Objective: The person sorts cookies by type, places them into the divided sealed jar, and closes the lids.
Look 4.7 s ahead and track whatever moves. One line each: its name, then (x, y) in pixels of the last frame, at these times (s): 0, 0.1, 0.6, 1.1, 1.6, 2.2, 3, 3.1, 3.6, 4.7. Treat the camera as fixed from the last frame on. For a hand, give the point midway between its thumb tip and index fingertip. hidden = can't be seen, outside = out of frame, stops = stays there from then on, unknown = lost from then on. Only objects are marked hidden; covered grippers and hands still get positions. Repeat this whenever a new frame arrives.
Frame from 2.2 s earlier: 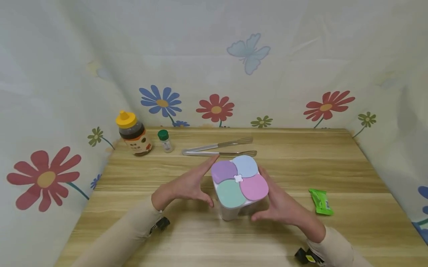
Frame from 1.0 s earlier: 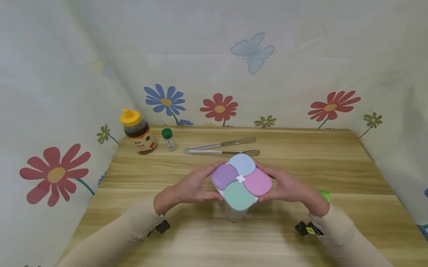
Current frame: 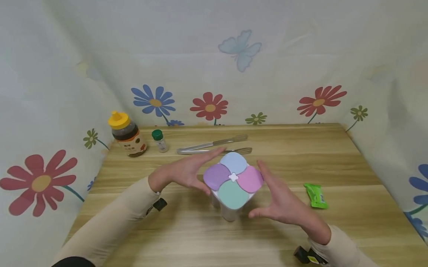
left hand: (214, 171) (216, 171) (218, 172) (215, 172) (213, 173) (214, 172) (215, 175) (215, 175) (215, 175) (228, 181)
right hand: (248, 185) (247, 185) (244, 182) (243, 176) (246, 178) (239, 183) (242, 176) (241, 175) (243, 174) (268, 173)

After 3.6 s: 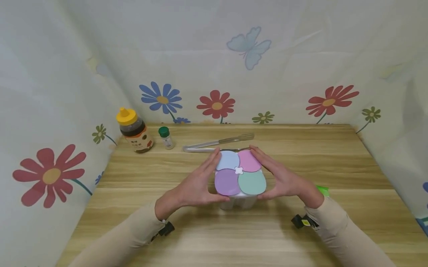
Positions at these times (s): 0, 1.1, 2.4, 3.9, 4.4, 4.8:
green cookie packet: (323, 192) (323, 192) (322, 201) (320, 204) (313, 197) (303, 189)
left hand: (221, 174) (234, 181) (245, 188) (241, 174) stops
right hand: (249, 173) (275, 174) (307, 196) (310, 199) (306, 189) (299, 181)

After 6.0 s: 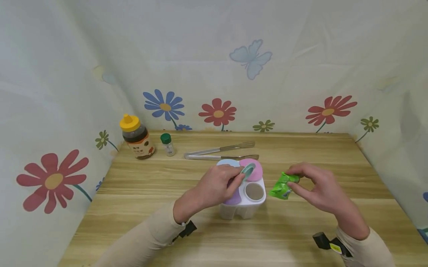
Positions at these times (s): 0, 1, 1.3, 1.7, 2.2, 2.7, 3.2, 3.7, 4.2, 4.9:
green cookie packet: (284, 186) (261, 186) (257, 188) (254, 188) (251, 191) (250, 193) hidden hidden hidden hidden
left hand: (238, 179) (239, 178) (238, 178) (237, 179) (236, 180) (237, 179) (242, 179) (246, 186) (248, 194) (250, 195)
right hand: (282, 180) (262, 177) (257, 178) (253, 185) (244, 193) (249, 192) (254, 195) (258, 188) (262, 182) (268, 177)

